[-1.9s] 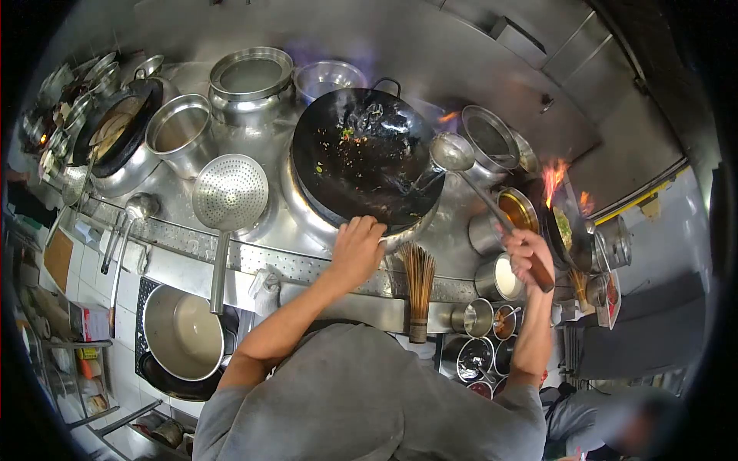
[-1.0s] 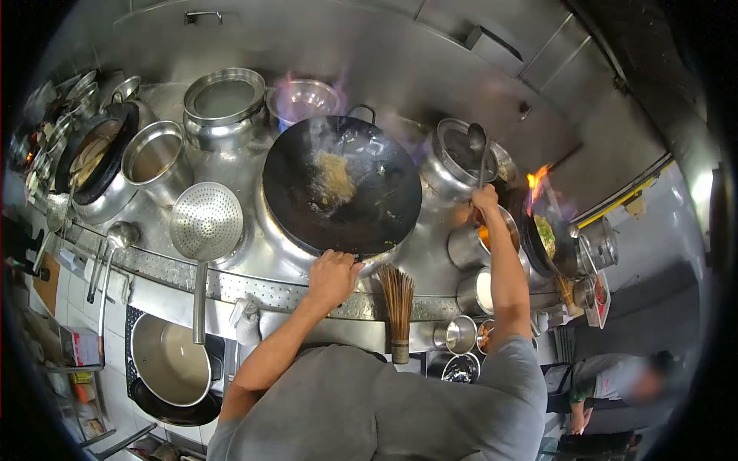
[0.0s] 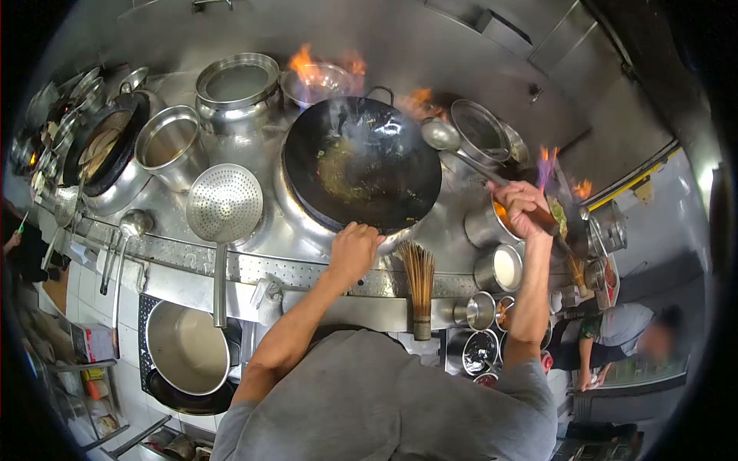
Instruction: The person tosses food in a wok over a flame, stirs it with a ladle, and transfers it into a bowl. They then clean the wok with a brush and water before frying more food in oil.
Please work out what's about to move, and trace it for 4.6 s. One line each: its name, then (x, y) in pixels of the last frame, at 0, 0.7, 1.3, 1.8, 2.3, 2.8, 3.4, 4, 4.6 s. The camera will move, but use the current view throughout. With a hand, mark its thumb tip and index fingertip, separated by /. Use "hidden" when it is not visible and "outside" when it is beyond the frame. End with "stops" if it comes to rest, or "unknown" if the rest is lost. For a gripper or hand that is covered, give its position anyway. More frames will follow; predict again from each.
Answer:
steel ladle with wooden grip: (482, 171) (396, 218) (338, 207) (321, 203) (325, 205) (351, 216) (347, 219) (335, 215) (339, 208)
bamboo wok brush: (420, 288) (424, 283) (424, 293) (465, 262) (379, 165) (380, 156) (381, 152) (402, 163) (449, 203)
left hand: (381, 238)/(371, 242) (380, 223)/(397, 240) (320, 228)/(341, 238) (307, 227)/(324, 238) (312, 226)/(330, 235) (333, 230)/(350, 240) (336, 250)/(336, 257) (303, 264)/(299, 245) (326, 258)/(328, 247)
right hand: (516, 182)/(491, 181) (428, 277)/(427, 276) (421, 317)/(432, 308) (457, 290)/(440, 283) (400, 195)/(409, 174) (397, 189)/(402, 165) (403, 194)/(409, 167) (430, 188)/(436, 172) (451, 238)/(460, 229)

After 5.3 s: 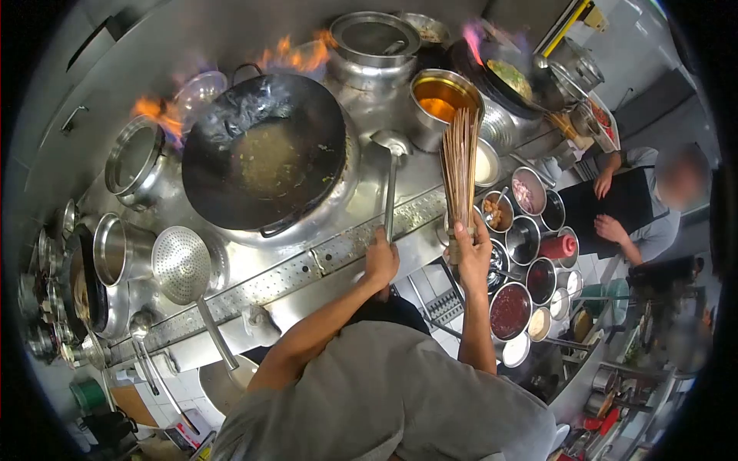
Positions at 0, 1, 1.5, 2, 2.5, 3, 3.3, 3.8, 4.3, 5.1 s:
steel ladle with wooden grip: (390, 205) (409, 218) stops
bamboo wok brush: (460, 179) (232, 172) (236, 162) (251, 188) (266, 175) (264, 138) (261, 151) (244, 169) (250, 177) (251, 169)
left hand: (394, 246)/(383, 233) (300, 236)/(290, 225) (296, 230)/(293, 231) stops
right hand: (459, 225)/(468, 212) (266, 186)/(263, 165) (262, 179)/(266, 162) (280, 192)/(286, 175) (288, 176)/(294, 163) (282, 151)/(288, 140) (280, 164)/(285, 147) (268, 183)/(273, 164) stops

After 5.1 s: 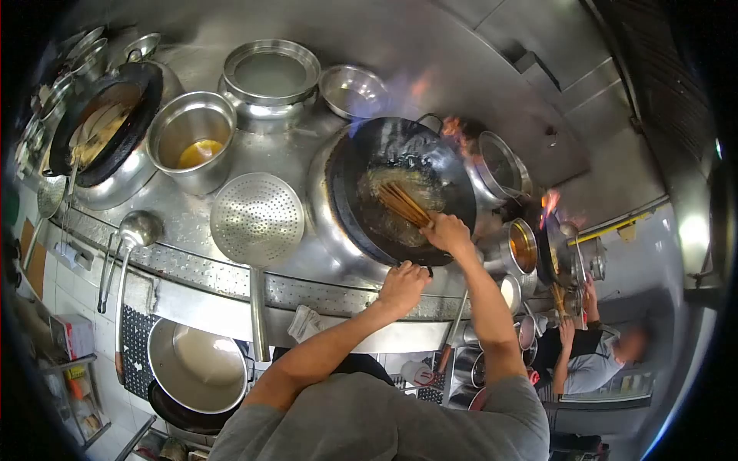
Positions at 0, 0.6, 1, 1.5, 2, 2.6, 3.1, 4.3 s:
bamboo wok brush: (406, 206) (395, 212) (406, 228) (428, 212) (432, 205) (435, 198) (405, 238) (400, 198)
folded white cloth: (308, 324) (308, 324) (308, 324) (308, 324) (308, 324) (308, 324) (311, 323) (302, 339)
left hand: (429, 282)/(420, 279) (429, 278)/(419, 276) (430, 279)/(419, 275) (431, 279)/(420, 275) (430, 278)/(419, 276) (364, 308)/(359, 290) (332, 337)/(301, 310) (300, 346)/(318, 316)
right hand: (421, 232)/(429, 219) (417, 240)/(424, 226) (431, 246)/(434, 233) (437, 232)/(441, 223) (445, 229)/(445, 225) (443, 222)/(453, 210) (435, 261)/(435, 238) (423, 225)/(428, 216)

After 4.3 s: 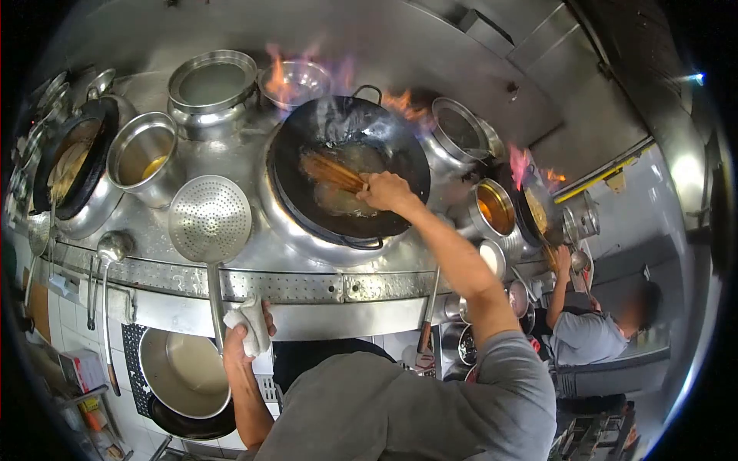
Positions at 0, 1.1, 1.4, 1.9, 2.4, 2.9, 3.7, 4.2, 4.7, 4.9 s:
black two-handled wok: (352, 168) (352, 168) (352, 168) (352, 168) (352, 168) (352, 168) (353, 170) (348, 196) (285, 156) (247, 119)
bamboo wok brush: (337, 174) (410, 185) (393, 167) (381, 145) (341, 146) (440, 243) (417, 280) stops
folded white cloth: (250, 326) (246, 342) (248, 333) (246, 327) (265, 314) (300, 304) (332, 242) (296, 280) (239, 234) (207, 181)
left hand: (238, 330)/(263, 302) (231, 344)/(257, 320) (232, 336)/(259, 311) (231, 326)/(257, 304) (251, 307)/(277, 291) (297, 283)/(314, 279) (354, 228)/(349, 232) (318, 264)/(321, 271) (261, 220)/(264, 229) (224, 163)/(227, 172)
right hand: (365, 197)/(371, 187) (436, 197)/(436, 181) (409, 189)/(418, 177) (391, 177)/(401, 159) (362, 174)/(370, 161) (429, 273)/(442, 263) (413, 306)/(425, 298) stops

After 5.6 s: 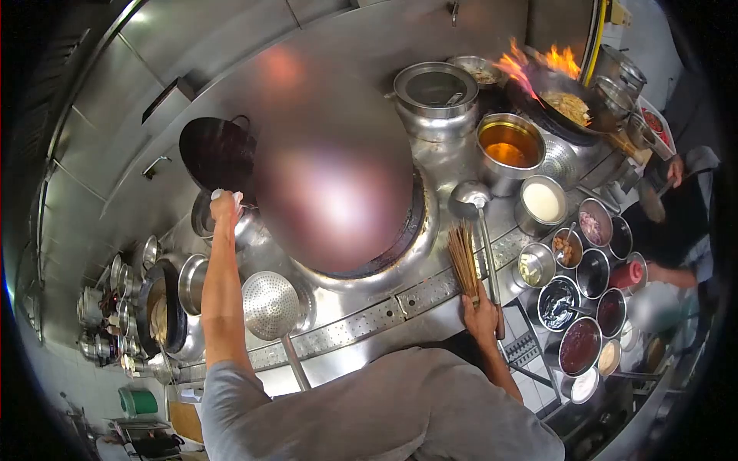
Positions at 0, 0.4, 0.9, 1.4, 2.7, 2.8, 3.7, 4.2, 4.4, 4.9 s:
black two-handled wok: (225, 159) (224, 176) (304, 243) (340, 208) (335, 212) (335, 211) (343, 206) stops
bamboo wok brush: (465, 265) (464, 267) (445, 246) (306, 239) (370, 196) (380, 136) (432, 172) (456, 294) (456, 294) (446, 310)
folded white cloth: (228, 198) (216, 218) (307, 325) (364, 274) (367, 274) (365, 274) (358, 335) (348, 348) stops
left hand: (229, 191)/(231, 193) (215, 211)/(219, 212) (307, 314)/(305, 316) (359, 266)/(360, 266) (363, 267)/(364, 268) (362, 265)/(362, 266) (357, 332)/(339, 320) (357, 352)/(326, 337) (392, 370)/(386, 362) (457, 331)/(462, 332)
right hand: (466, 298)/(481, 281) (465, 298)/(481, 281) (448, 283)/(458, 265) (347, 256)/(332, 228) (392, 203)/(389, 184) (400, 176)/(403, 158) (440, 210)/(455, 184) (461, 329)/(477, 308) (460, 330)/(478, 307) (494, 312)/(501, 291)

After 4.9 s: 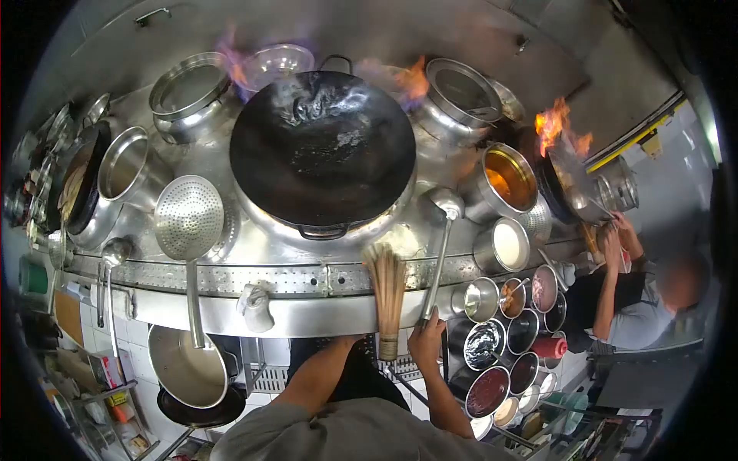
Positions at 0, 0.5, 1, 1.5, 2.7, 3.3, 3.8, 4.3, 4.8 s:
steel ladle with wooden grip: (439, 265) (475, 266) (523, 251) (450, 218) (433, 272) (433, 257) (446, 264) (436, 259) (429, 260)
left hand: (369, 327)/(372, 330) (374, 334)/(375, 336) (313, 351)/(313, 351) (291, 407)/(290, 404) unknown
right hand: (421, 327)/(437, 310) (442, 345)/(446, 338) (517, 285)/(514, 280) (469, 285)/(462, 269) (423, 323)/(436, 304) (416, 300)/(426, 281) (407, 312)/(418, 301) (407, 316)/(417, 309) (412, 321)/(421, 318)

